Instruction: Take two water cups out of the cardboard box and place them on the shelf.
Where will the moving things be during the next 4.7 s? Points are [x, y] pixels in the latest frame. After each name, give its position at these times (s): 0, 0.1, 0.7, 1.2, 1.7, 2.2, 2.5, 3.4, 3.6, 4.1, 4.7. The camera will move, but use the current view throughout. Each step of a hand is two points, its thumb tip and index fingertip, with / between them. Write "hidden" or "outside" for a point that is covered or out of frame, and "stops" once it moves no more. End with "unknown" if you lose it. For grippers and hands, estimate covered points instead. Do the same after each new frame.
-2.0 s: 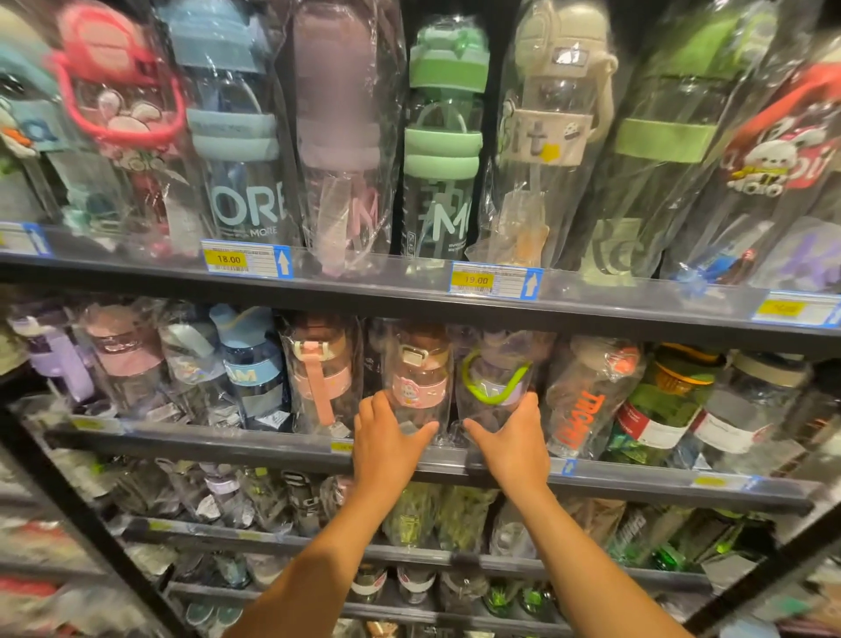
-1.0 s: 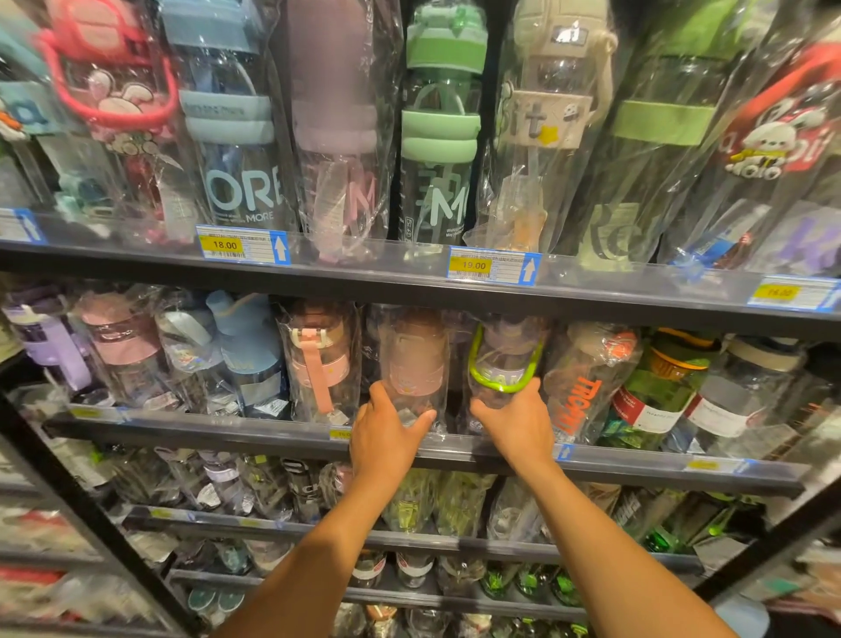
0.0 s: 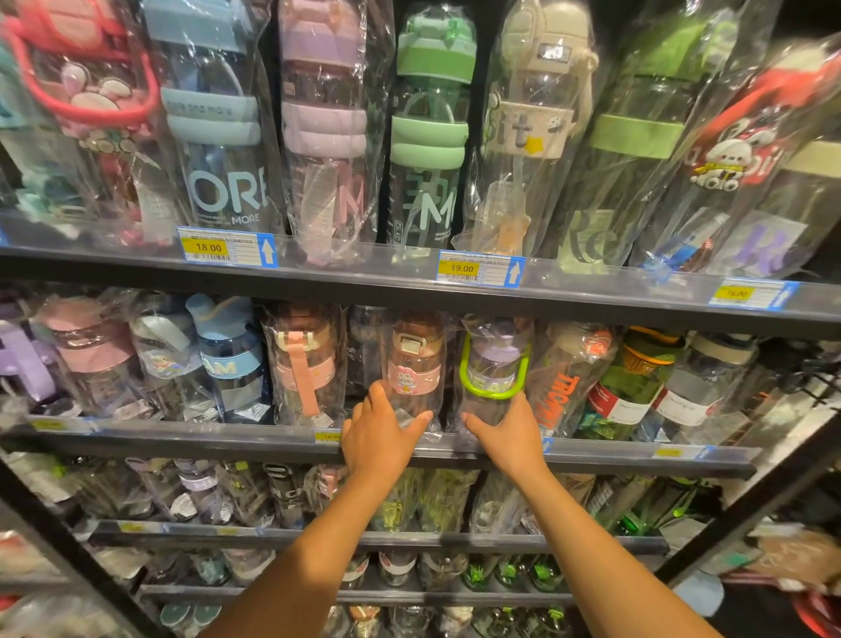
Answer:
small blue bottle with lettered band: [231, 359] [231, 359] [231, 359] [231, 359] [231, 359] [228, 358] [235, 358] [263, 361] [261, 360] [260, 362] [248, 360]
peach bottle with long strap: [305, 366] [305, 366] [305, 366] [305, 366] [305, 366] [305, 363] [323, 364] [334, 365] stops
left hand: [430, 411]/[382, 388] [429, 411]/[381, 387] [407, 477]/[378, 412] [300, 503]/[258, 434] [239, 439]/[197, 377] [237, 410]/[188, 374] [248, 406]/[195, 378] [269, 403]/[223, 371] [269, 403]/[222, 371] [262, 415]/[220, 377] [182, 461]/[162, 402]
right hand: [462, 415]/[493, 387] [462, 419]/[494, 391] [476, 476]/[508, 424] [401, 488]/[418, 413] [293, 436]/[339, 371] [267, 394]/[334, 366] [296, 398]/[330, 380] [309, 402]/[343, 379] [303, 402]/[345, 374] [301, 406]/[364, 366] [281, 445]/[338, 401]

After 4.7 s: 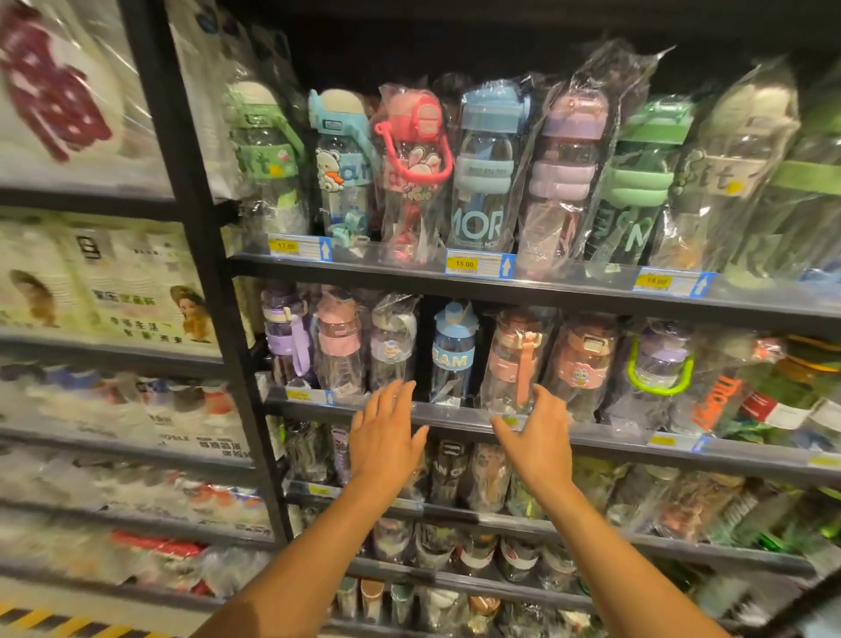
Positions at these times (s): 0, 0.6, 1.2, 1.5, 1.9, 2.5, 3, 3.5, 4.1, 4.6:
grey bottle with pale blue cartoon band: [392, 346] [392, 346] [392, 346] [385, 345] [388, 345] [386, 343] [375, 339] stops
left hand: [426, 422]/[408, 378] [356, 422]/[336, 371] [344, 394]/[310, 362] [341, 389]/[308, 366] [344, 389]/[312, 366] [351, 390]/[324, 365] [329, 397]/[312, 376] [304, 369]/[258, 348] [314, 364]/[276, 346] [317, 362]/[274, 343]
right hand: [496, 417]/[535, 387] [407, 409]/[424, 363] [370, 382]/[422, 366] [365, 374]/[403, 356] [376, 378]/[406, 364] [381, 381]/[412, 363] [377, 391]/[418, 371] [349, 390]/[368, 371] [333, 380]/[372, 356] [330, 377]/[366, 354]

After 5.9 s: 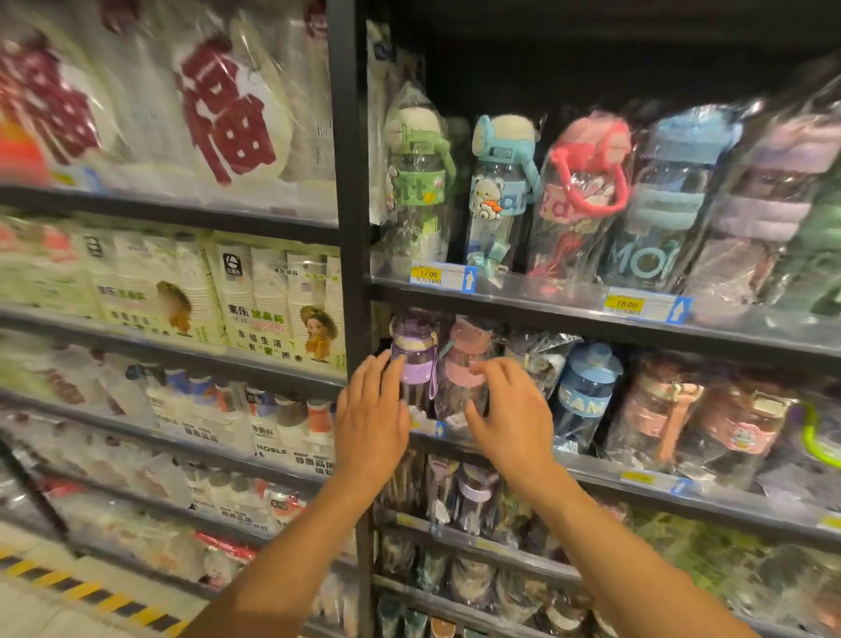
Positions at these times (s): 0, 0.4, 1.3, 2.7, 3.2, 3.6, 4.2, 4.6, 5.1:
left hand: [401, 405]/[393, 359] [422, 271]/[390, 213] [440, 240]/[382, 191] [439, 242]/[383, 194] [443, 261]/[386, 216] [527, 255]/[489, 198] [605, 257]/[530, 207] [588, 258]/[523, 210] [586, 259]/[525, 210]
right hand: [470, 404]/[478, 379] [489, 277]/[501, 241] [474, 250]/[523, 241] [469, 245]/[512, 245] [489, 248]/[517, 233] [599, 240]/[630, 209] [644, 261]/[716, 220] [639, 265]/[711, 224] [626, 259]/[700, 235]

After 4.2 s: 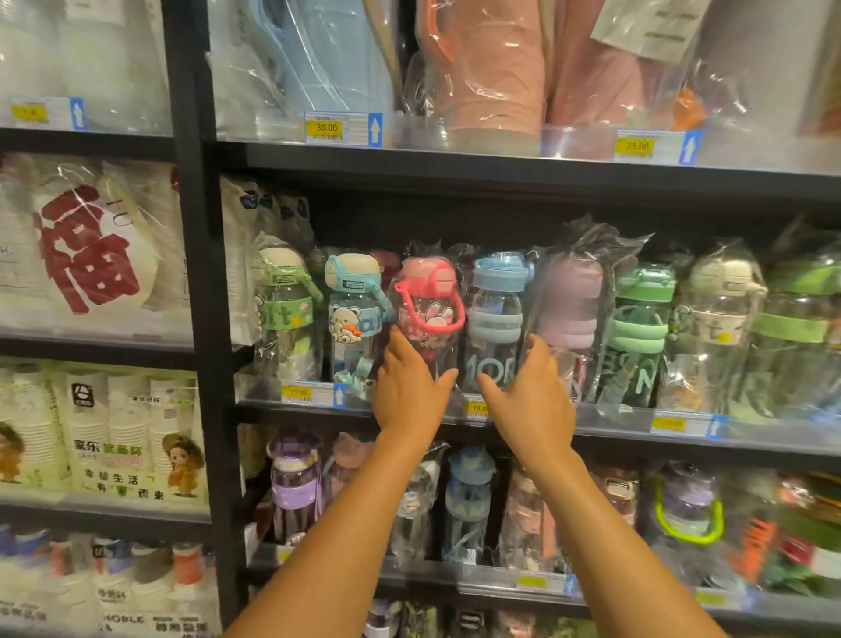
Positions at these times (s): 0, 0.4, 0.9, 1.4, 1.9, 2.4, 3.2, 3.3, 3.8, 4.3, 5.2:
left hand: [455, 368]/[388, 327] [444, 368]/[385, 329] [443, 369]/[388, 328] [442, 371]/[389, 330] [442, 369]/[389, 330] [439, 387]/[390, 334] [600, 404]/[561, 344] [604, 399]/[563, 338] [603, 385]/[552, 328] [592, 380]/[529, 337] [593, 381]/[532, 345]
right hand: [482, 372]/[531, 336] [481, 375]/[530, 338] [473, 369]/[528, 345] [462, 368]/[519, 342] [464, 369]/[517, 346] [481, 386]/[539, 342] [641, 418]/[680, 372] [645, 413]/[684, 368] [636, 377]/[680, 330] [637, 381]/[685, 336] [616, 371]/[669, 341]

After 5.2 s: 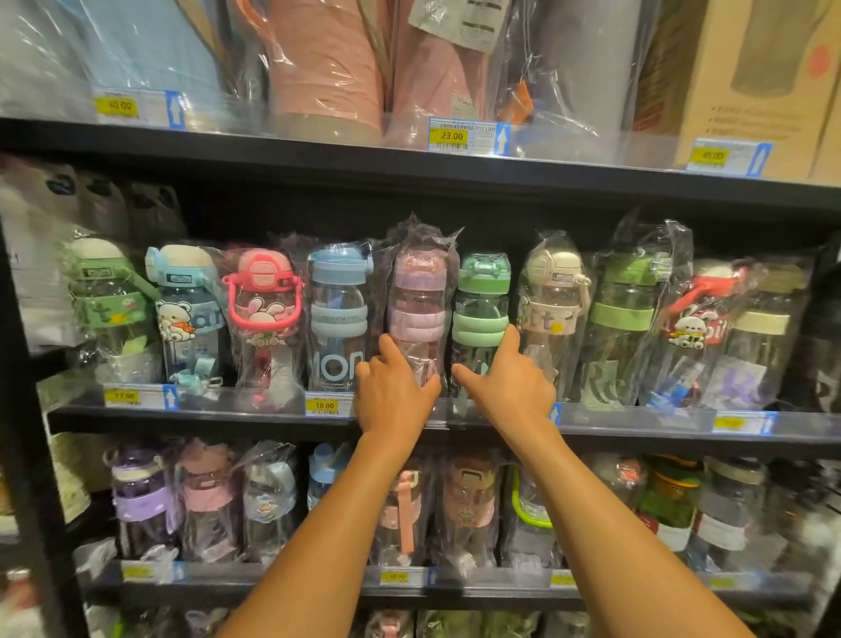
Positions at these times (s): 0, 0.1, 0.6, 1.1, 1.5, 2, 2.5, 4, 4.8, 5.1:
left hand: [437, 374]/[381, 338] [438, 374]/[380, 337] [433, 379]/[375, 330] [499, 378]/[473, 325] [582, 376]/[526, 325] [578, 371]/[521, 330] [572, 370]/[509, 331] [577, 377]/[515, 341] [598, 398]/[545, 341] [664, 428]/[633, 360]
right hand: [459, 363]/[512, 332] [459, 365]/[511, 336] [461, 371]/[506, 352] [539, 368]/[563, 340] [614, 365]/[680, 330] [598, 367]/[649, 335] [602, 377]/[643, 357] [606, 382]/[639, 356] [643, 394]/[681, 356] [718, 408]/[740, 371]

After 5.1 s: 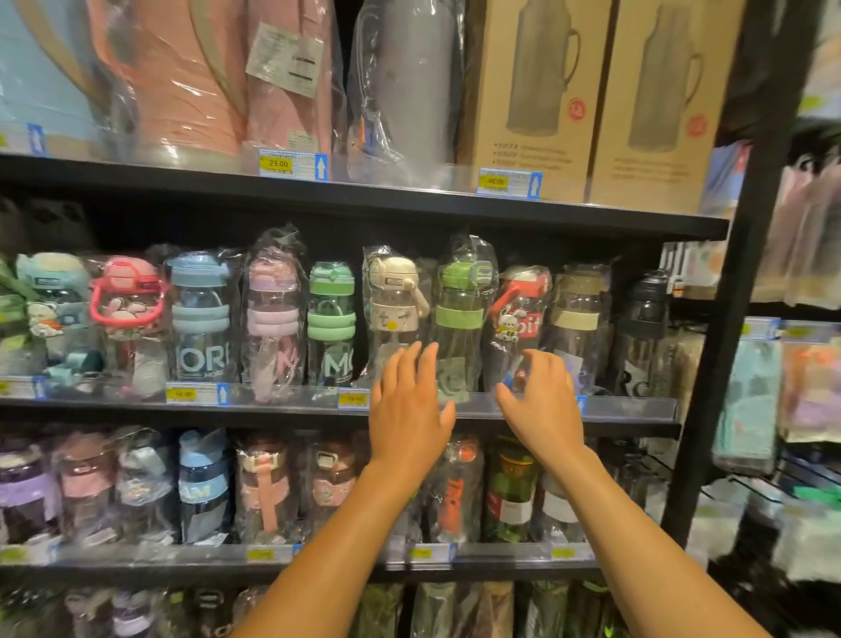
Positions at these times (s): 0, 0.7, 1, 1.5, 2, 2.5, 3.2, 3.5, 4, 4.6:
left hand: [451, 404]/[427, 348] [547, 382]/[494, 340] [545, 372]/[490, 333] [530, 377]/[483, 349] [524, 380]/[478, 348] [527, 380]/[479, 347] [528, 379]/[480, 346] [529, 379]/[481, 347] [532, 378]/[481, 347] [542, 403]/[507, 355]
right hand: [502, 388]/[528, 358] [579, 379]/[596, 350] [584, 378]/[597, 348] [582, 380]/[593, 352] [574, 370]/[608, 346] [550, 364]/[588, 350] [552, 364]/[583, 359] [550, 369]/[583, 361] [554, 370]/[586, 357] [593, 378]/[620, 357]

